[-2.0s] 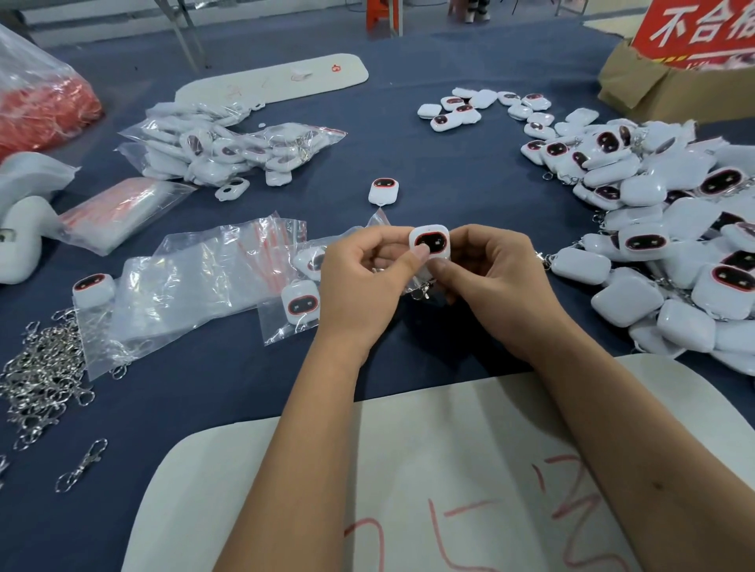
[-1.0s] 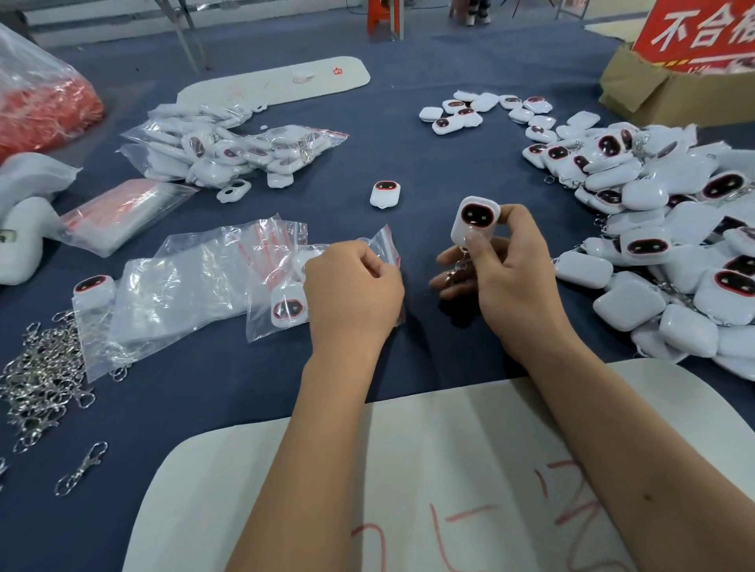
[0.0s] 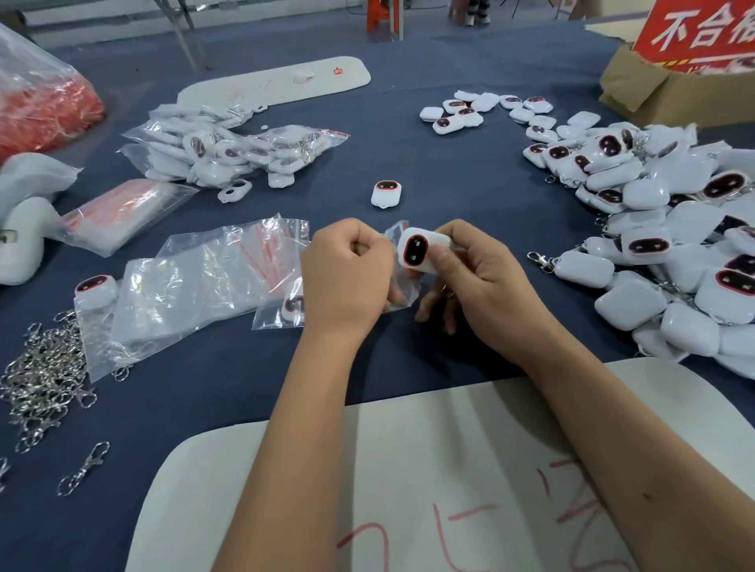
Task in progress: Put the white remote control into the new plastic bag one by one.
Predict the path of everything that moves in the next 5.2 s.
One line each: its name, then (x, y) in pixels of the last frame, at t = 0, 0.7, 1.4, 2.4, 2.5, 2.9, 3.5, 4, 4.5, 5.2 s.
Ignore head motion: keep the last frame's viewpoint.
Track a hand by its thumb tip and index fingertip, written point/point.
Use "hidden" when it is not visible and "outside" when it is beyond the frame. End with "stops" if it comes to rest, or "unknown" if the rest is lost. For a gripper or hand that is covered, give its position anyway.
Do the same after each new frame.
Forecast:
clear zip bag holding white remotes: (330, 283) (336, 281) (343, 286) stops
white keychain remote: (584, 269) (584, 269) (504, 246) (443, 250) (446, 252) (445, 251) (434, 251) (447, 253) (441, 240) (487, 205)
left hand: (374, 252)/(379, 263) (405, 230)/(402, 252) (454, 283)/(475, 270) (425, 240)/(433, 245) (422, 243)/(435, 252) (425, 242)/(440, 246) (420, 240)/(429, 241) (433, 244)/(438, 242) (424, 237)/(429, 231) (407, 243)/(402, 257)
right hand: (431, 244)/(431, 262) (431, 295)/(408, 312) (495, 267)/(490, 230) (456, 248)/(444, 227) (456, 248)/(443, 231) (460, 242)/(443, 227) (453, 248)/(435, 228) (453, 240)/(441, 242) (438, 257)/(436, 255) (479, 215)/(481, 220)

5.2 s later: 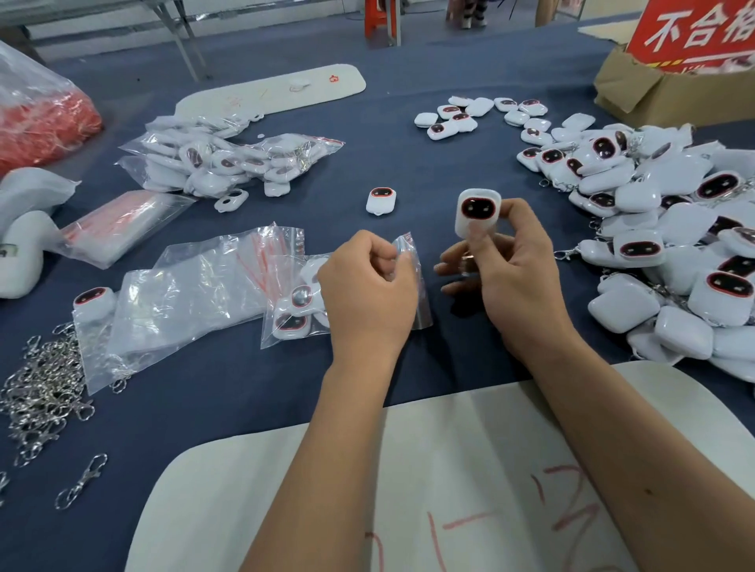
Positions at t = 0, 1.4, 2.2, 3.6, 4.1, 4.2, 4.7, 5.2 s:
white keychain remote: (598, 252) (598, 252) hidden (421, 257) (424, 272) stops
left hand: (400, 251)/(395, 265) (403, 243)/(411, 243) (420, 264)/(429, 261) (401, 248)/(407, 247) (409, 257)/(411, 265) (405, 258)/(410, 269) (413, 260)/(417, 271) (413, 256)/(413, 259)
right hand: (470, 222)/(472, 228) (421, 264)/(413, 263) (530, 249)/(554, 211) (437, 284)/(431, 214) (434, 254)/(425, 256) (433, 255)/(424, 257) (438, 256)/(428, 258) (435, 258)/(421, 256)

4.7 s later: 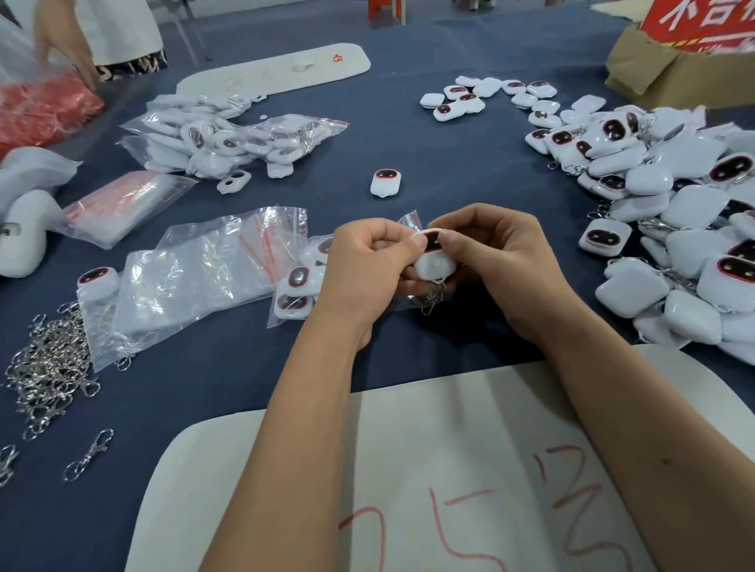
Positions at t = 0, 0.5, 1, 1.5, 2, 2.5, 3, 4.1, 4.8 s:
white keychain remote: (433, 254) (430, 251) (430, 253) (427, 250) (431, 241) (464, 211) (454, 211) hidden hidden
white keychain remote: (604, 237) (604, 237) (604, 237) (604, 237) (604, 237) (604, 237) (604, 237) (604, 237) (539, 237)
left hand: (419, 241)/(423, 252) (418, 237)/(418, 240) (421, 239)/(419, 241) (418, 237)/(418, 238) (423, 232)/(420, 232) (400, 233)/(400, 243) (382, 250)/(388, 238) (395, 212)/(394, 210) (482, 287)/(485, 263)
right hand: (444, 237)/(433, 239) (441, 239)/(427, 237) (442, 243)/(429, 241) (436, 245)/(426, 238) (431, 256)/(425, 242) (456, 220)/(455, 218) (451, 223)/(446, 219) (444, 264)/(398, 257) (513, 247)/(531, 209)

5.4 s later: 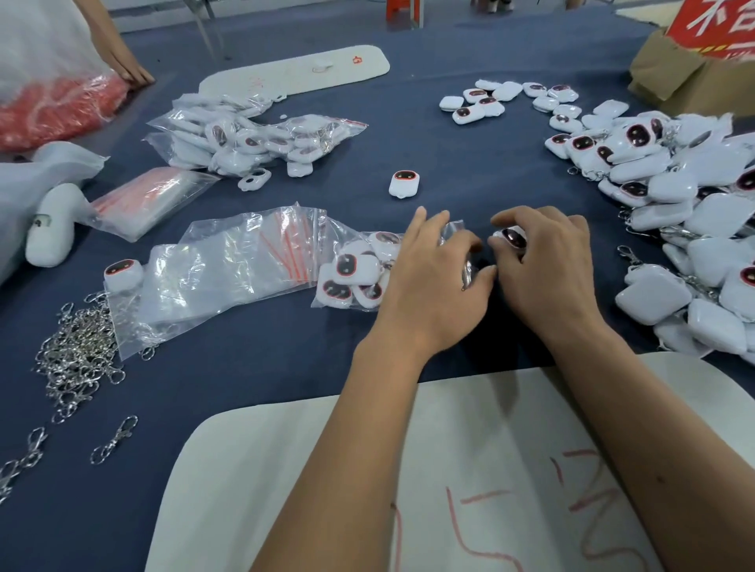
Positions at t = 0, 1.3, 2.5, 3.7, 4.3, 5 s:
clear zip bag holding white remotes: (377, 269) (395, 277) (375, 253) (373, 259) stops
white keychain remote: (512, 241) hidden (496, 263) (483, 217) (503, 224) (454, 275)
left hand: (484, 268)/(474, 248) (372, 284)/(348, 249) (328, 240)/(305, 245) (459, 241)/(461, 229) (446, 237)/(460, 222) (340, 253)/(329, 231)
right hand: (501, 238)/(498, 222) (457, 248)/(461, 262) (465, 245)/(488, 260) (473, 222)/(481, 205) (513, 206)/(505, 207) (428, 264)/(403, 249)

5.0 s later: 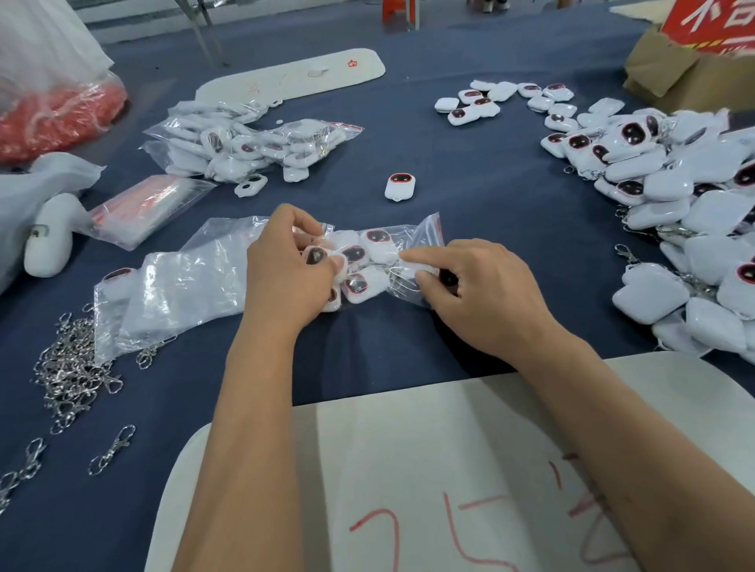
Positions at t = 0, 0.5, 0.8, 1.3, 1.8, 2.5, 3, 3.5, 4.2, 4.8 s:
clear zip bag holding white remotes: (372, 264) (361, 264) (374, 271) (359, 278) stops
white keychain remote: (449, 278) (452, 273) (468, 251) (462, 232) (456, 237) (443, 257) (447, 253) (448, 245) (477, 233) (477, 222)
left hand: (337, 258)/(324, 236) (303, 257)/(302, 239) (309, 250)/(318, 230) (441, 234)/(445, 230) (440, 237)/(441, 234) (430, 234)/(440, 242) (432, 241)/(436, 231) (435, 235)/(430, 218) (439, 258)/(462, 221) (443, 249)/(459, 211)
right hand: (424, 267)/(399, 253) (425, 264)/(412, 239) (433, 240)/(439, 243) (463, 231)/(461, 214) (467, 224)/(458, 218) (451, 238)/(443, 240) (467, 231)/(446, 239) (470, 228)/(450, 227) (484, 215)/(473, 220) (468, 226)/(473, 195)

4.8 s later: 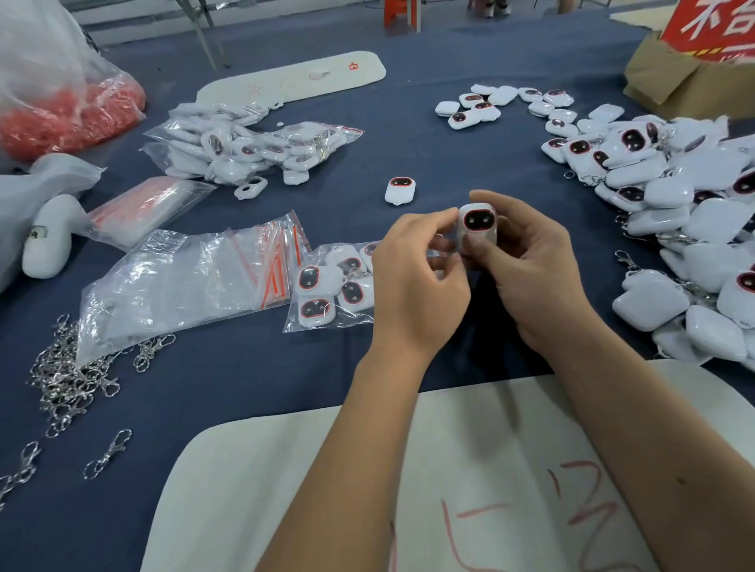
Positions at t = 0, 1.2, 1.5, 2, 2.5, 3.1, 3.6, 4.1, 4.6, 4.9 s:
white keychain remote: (477, 226) (511, 209) (473, 222) (441, 239) hidden hidden hidden hidden hidden hidden
white keychain remote: (650, 304) (650, 304) (650, 304) (650, 304) (650, 304) (650, 304) (600, 293) (547, 280) (489, 267) (458, 243)
left hand: (443, 253)/(459, 215) (467, 254)/(460, 250) (444, 260)/(420, 261) (402, 253)/(410, 263) (464, 236)/(463, 254) (439, 230)/(444, 245) (458, 250)/(460, 264) (446, 262)/(457, 260) (447, 278)/(486, 233) (462, 237)/(455, 240)
right hand: (468, 231)/(473, 199) (500, 217)/(526, 202) (503, 210)/(500, 204) (453, 248)/(447, 230) (457, 264)/(461, 278) (443, 251)/(438, 275) (586, 256)/(593, 235) (507, 250)/(539, 240) (491, 235)/(505, 204) (475, 257)/(450, 216)

